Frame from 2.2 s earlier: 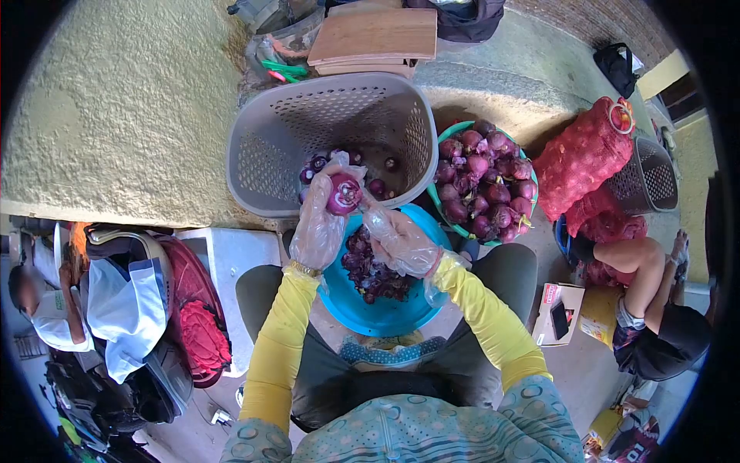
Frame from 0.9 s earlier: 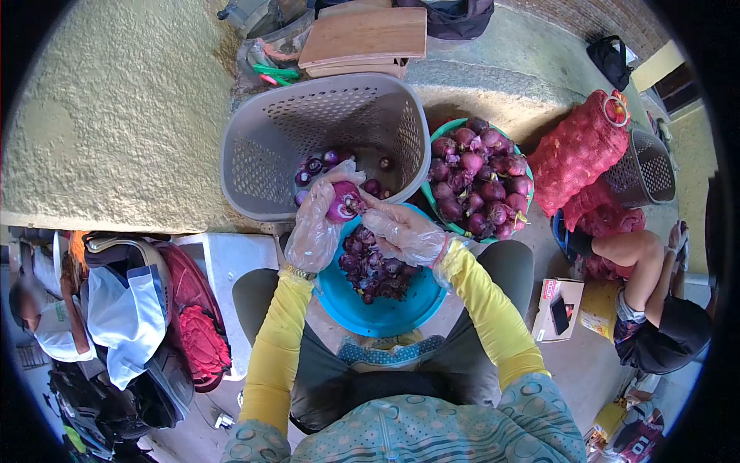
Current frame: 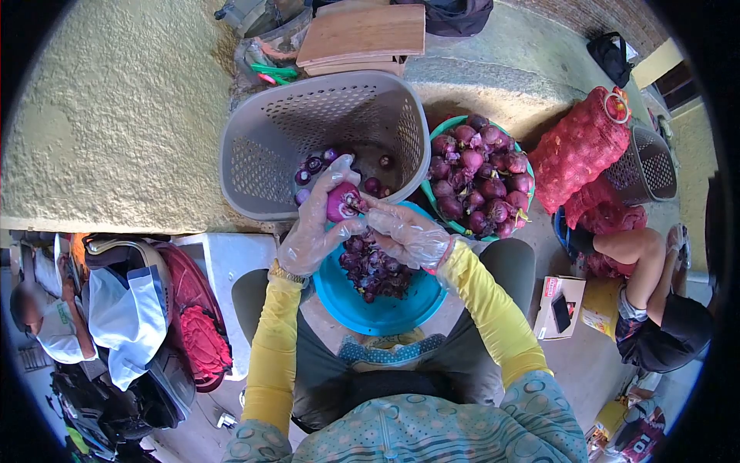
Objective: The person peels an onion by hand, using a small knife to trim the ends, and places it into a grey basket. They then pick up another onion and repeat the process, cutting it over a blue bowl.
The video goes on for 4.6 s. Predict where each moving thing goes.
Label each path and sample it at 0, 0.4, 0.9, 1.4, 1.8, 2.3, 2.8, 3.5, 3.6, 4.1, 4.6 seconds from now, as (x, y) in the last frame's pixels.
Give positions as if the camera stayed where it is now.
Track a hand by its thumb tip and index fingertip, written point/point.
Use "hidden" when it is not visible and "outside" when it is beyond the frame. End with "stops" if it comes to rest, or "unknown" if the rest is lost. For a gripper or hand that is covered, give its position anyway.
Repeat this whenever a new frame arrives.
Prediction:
red onion: (343, 201) (324, 207) (324, 204) (323, 207) (328, 201) (322, 213) (318, 217) (316, 212) (317, 213) (325, 212) (336, 214)
small knife with pink handle: (370, 211) (352, 218) (348, 216) (346, 221) (348, 211) (342, 223) (339, 228) (338, 232) (336, 233) (368, 211) (370, 210)
left hand: (360, 223)/(344, 170) (334, 207)/(326, 181) (289, 194)/(325, 180) (288, 195)/(329, 189) (295, 186)/(327, 178) (296, 195)/(322, 194) (324, 208)/(321, 199) (286, 193)/(315, 191) (286, 193)/(313, 191) (288, 188)/(325, 188) (300, 188)/(340, 194)
right hand: (370, 213)/(353, 200) (357, 221)/(337, 209) (346, 224)/(334, 200) (340, 231)/(326, 206) (348, 218)/(335, 206) (336, 231)/(320, 217) (335, 238)/(321, 222) (343, 240)/(337, 241) (346, 241)/(344, 248) (346, 234)/(371, 212) (346, 243)/(379, 217)

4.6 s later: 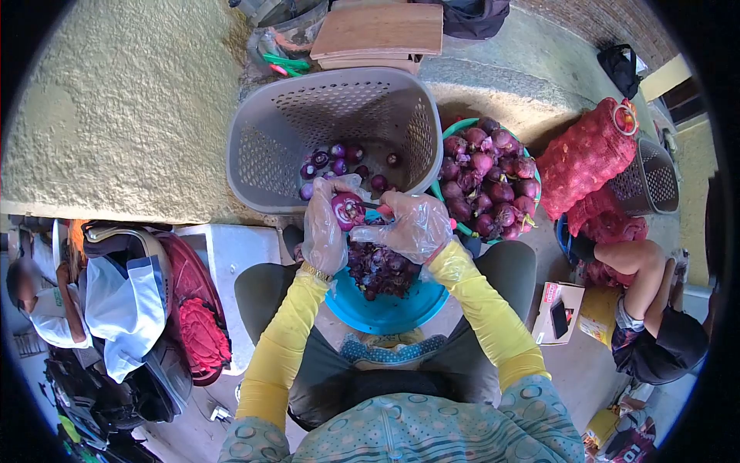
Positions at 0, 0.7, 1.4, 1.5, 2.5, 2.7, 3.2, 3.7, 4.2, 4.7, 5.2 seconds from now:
small knife with pink handle: (383, 208) (378, 214) (377, 216) (377, 216) (376, 222) (387, 213) (376, 222) (376, 225) (376, 225) (378, 220) (373, 225)
left hand: (314, 182)/(353, 190) (315, 185)/(349, 193) (320, 185)/(349, 193) (317, 186)/(347, 192) (315, 192)/(346, 194) (332, 179)/(366, 185) (311, 184)/(339, 196) (311, 188)/(343, 194) (312, 189)/(345, 198) (319, 174)/(355, 184) (318, 185)/(347, 190)
right hand: (357, 240)/(391, 215) (355, 237)/(385, 217) (352, 235)/(382, 223) (352, 236)/(381, 222) (351, 239)/(381, 235) (363, 234)/(392, 219) (356, 239)/(380, 227) (356, 240)/(378, 233) (354, 239)/(380, 235) (358, 235)/(383, 227) (353, 241)/(374, 232)

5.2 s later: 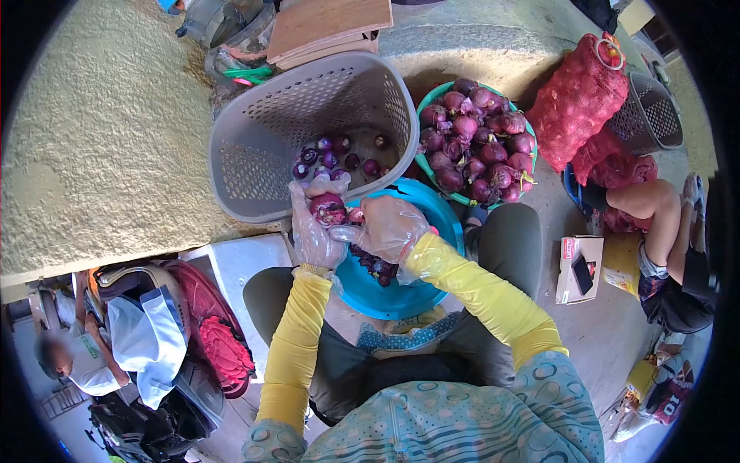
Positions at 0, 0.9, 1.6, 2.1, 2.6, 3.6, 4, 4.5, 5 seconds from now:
red onion: (328, 210) (330, 208) (334, 208) (328, 209) (325, 209) (319, 210) (324, 211) (327, 190) (301, 195)
small knife with pink handle: (356, 215) (359, 211) (362, 214) (360, 213) (356, 219) (371, 241) (376, 244) (383, 243) (350, 215)
left hand: (291, 187)/(322, 186) (285, 188)/(323, 188) (292, 191)/(331, 188) (282, 193)/(321, 188) (280, 195)/(314, 189) (283, 195)/(310, 187) (285, 195)/(313, 192) (306, 189)/(324, 162) (270, 205)/(303, 168)
right hand: (337, 236)/(360, 222) (339, 231)/(367, 215) (339, 231)/(371, 222) (336, 233)/(368, 231) (339, 233)/(361, 230) (337, 237)/(349, 246) (340, 229)/(350, 245) (351, 197)/(351, 225) (347, 223)/(349, 234)

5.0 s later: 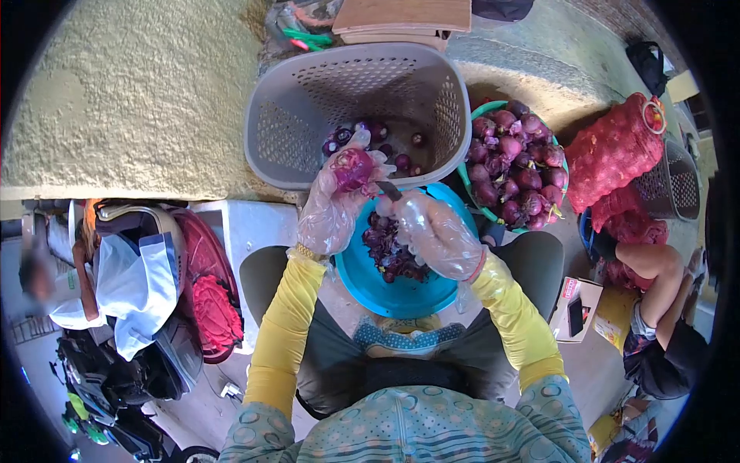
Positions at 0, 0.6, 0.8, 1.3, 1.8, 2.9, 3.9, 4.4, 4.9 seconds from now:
red onion: (353, 170) (355, 171) (357, 172) (364, 178) (366, 184) (377, 189) (373, 190) (332, 177) (368, 193)
small knife with pink handle: (401, 204) (390, 203) (391, 203) (396, 199) (398, 198) (425, 200) (434, 187) (415, 231) (423, 206)
left hand: (321, 172)/(357, 144) (339, 175)/(359, 142) (340, 180)/(363, 143) (354, 186)/(368, 152) (364, 189)/(372, 161) (366, 183)/(385, 167) (355, 171)/(382, 170) (303, 163)/(349, 153) (352, 173)/(383, 177)
right hand: (399, 211)/(392, 222) (398, 205)/(380, 202) (397, 208)/(382, 186) (395, 209)/(389, 171) (400, 213)/(388, 171) (395, 209)/(394, 175) (404, 191)/(404, 198) (394, 263)/(397, 248) (386, 226)/(388, 208)

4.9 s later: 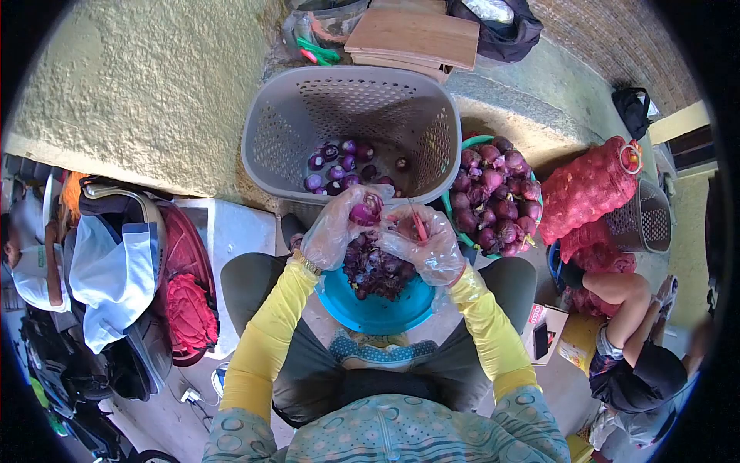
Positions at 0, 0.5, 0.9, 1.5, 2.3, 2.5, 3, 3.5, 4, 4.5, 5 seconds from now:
red onion: (367, 208) (370, 217) (354, 201) (371, 212) (370, 214) (372, 215) (349, 197) (327, 192) (335, 191) (353, 184) (353, 185)
small knife with pink handle: (419, 225) (405, 227) (400, 234) (404, 222) (400, 222) (400, 222) (415, 214) (394, 246) (378, 227) (375, 221) (371, 218)
left hand: (354, 188)/(381, 195) (365, 196)/(382, 203) (336, 176)/(366, 182) (364, 194)/(381, 200) (363, 195)/(380, 197) (367, 196)/(377, 197) (333, 180)/(355, 180) (298, 168)/(338, 168) (303, 170)/(342, 164) (318, 169)/(354, 165) (319, 168)/(352, 163)
right hand: (385, 239)/(386, 223) (381, 235)/(395, 241) (373, 254)/(386, 251) (375, 230)/(383, 224) (376, 231)/(379, 225) (375, 230)/(380, 229) (390, 219)/(397, 223) (380, 259)/(388, 254) (382, 239)/(373, 213) (381, 220)/(376, 188) (379, 216)/(371, 189)

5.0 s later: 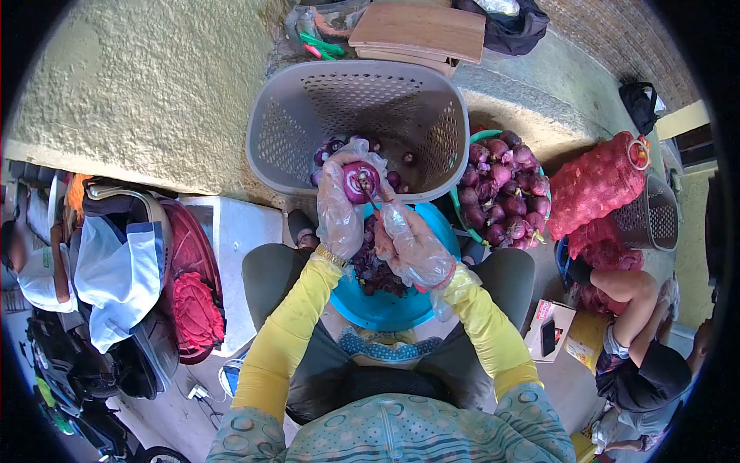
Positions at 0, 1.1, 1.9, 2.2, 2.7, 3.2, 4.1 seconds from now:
left hand: (325, 165)/(358, 159) (327, 170)/(353, 161) (323, 174)/(355, 167) (358, 179)/(371, 164) (330, 176)/(362, 172) (327, 174)/(362, 171) (318, 171)/(358, 167)

